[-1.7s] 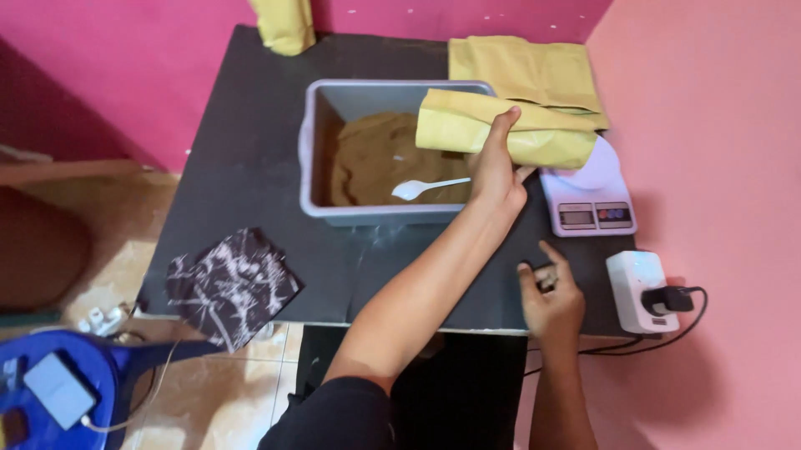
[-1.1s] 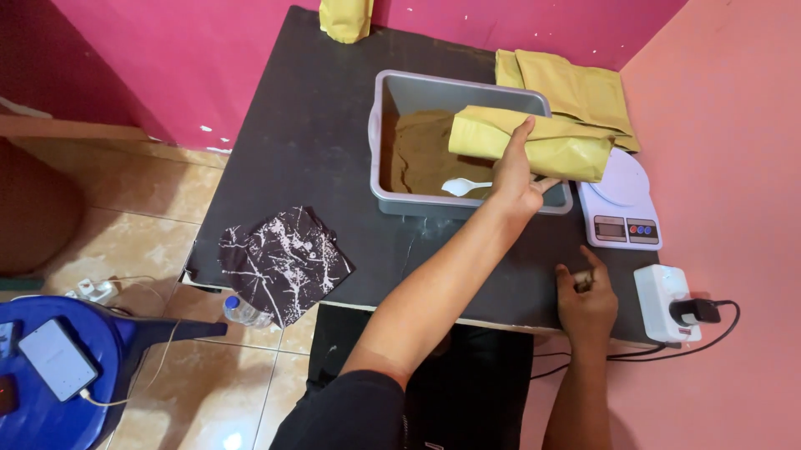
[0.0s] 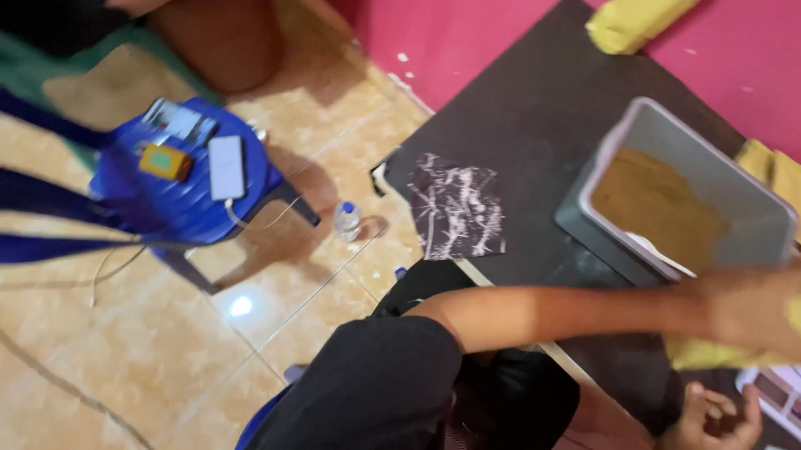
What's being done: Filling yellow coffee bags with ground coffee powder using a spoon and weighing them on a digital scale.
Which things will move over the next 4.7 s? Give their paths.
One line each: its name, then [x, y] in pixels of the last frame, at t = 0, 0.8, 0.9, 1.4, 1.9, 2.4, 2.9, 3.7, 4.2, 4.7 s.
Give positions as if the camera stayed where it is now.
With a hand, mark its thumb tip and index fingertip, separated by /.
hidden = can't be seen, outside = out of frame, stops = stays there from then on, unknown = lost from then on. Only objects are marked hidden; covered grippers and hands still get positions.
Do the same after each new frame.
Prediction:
open yellow coffee bag: [738, 340] [665, 285] [648, 284] [608, 319] [629, 290] [623, 281] [641, 301] [644, 297] [688, 327] [703, 335]
left hand: outside/[793, 314] [592, 330]/[614, 265] [572, 295]/[606, 264] [583, 277]/[593, 277] [579, 282]/[588, 276] [573, 280]/[587, 279] [560, 277]/[580, 252] [565, 275]/[576, 252] stops
right hand: [698, 387]/[752, 388] [610, 323]/[633, 319] [607, 320]/[622, 320] [611, 331]/[628, 331] [610, 325]/[620, 319] [604, 325]/[606, 325] [579, 312]/[629, 304] [592, 312]/[634, 306] [623, 316]/[671, 317] [618, 318]/[679, 314]

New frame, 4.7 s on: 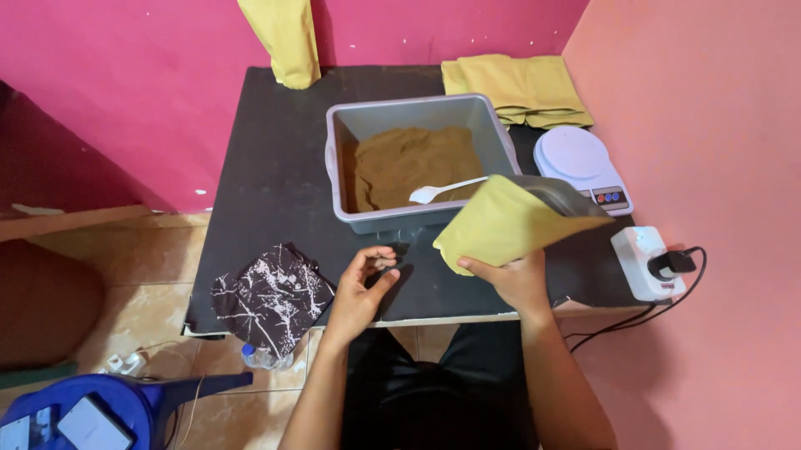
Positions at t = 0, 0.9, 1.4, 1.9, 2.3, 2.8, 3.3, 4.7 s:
open yellow coffee bag: [513, 222] [474, 232] [586, 213] [605, 217] [600, 212] [599, 214] [603, 213] [590, 210]
black cloth with white pattern: [272, 297] [272, 297] [273, 289] [381, 303] [480, 316] [114, 270] [311, 271] [363, 336]
left hand: [398, 272]/[390, 250] [400, 275]/[394, 255] [280, 332]/[293, 290] unknown
right hand: [461, 262]/[490, 222] [447, 280]/[471, 246] [524, 252]/[551, 238] [543, 251]/[564, 239] [543, 242]/[564, 233] [539, 246]/[562, 233] [537, 247]/[560, 237] [532, 241]/[554, 231]

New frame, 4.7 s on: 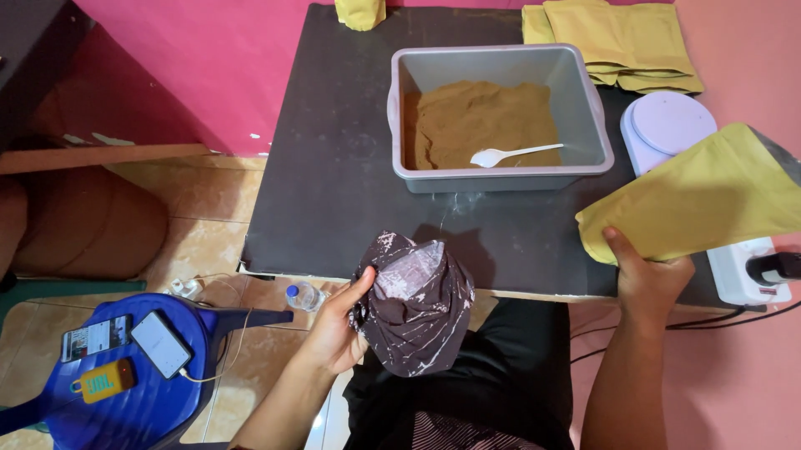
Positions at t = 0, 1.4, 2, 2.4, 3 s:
open yellow coffee bag: [691, 198] [556, 203] [499, 210] [572, 208] [533, 234]
black cloth with white pattern: [413, 302] [354, 203] stops
left hand: [371, 271]/[396, 269] [411, 178]/[410, 165] [386, 60]/[380, 59] [394, 94]/[386, 85] [394, 97]/[387, 87]
right hand: [610, 226]/[637, 217] [508, 251]/[530, 216] [493, 252]/[490, 201] [508, 241]/[496, 206] [504, 261]/[506, 214]

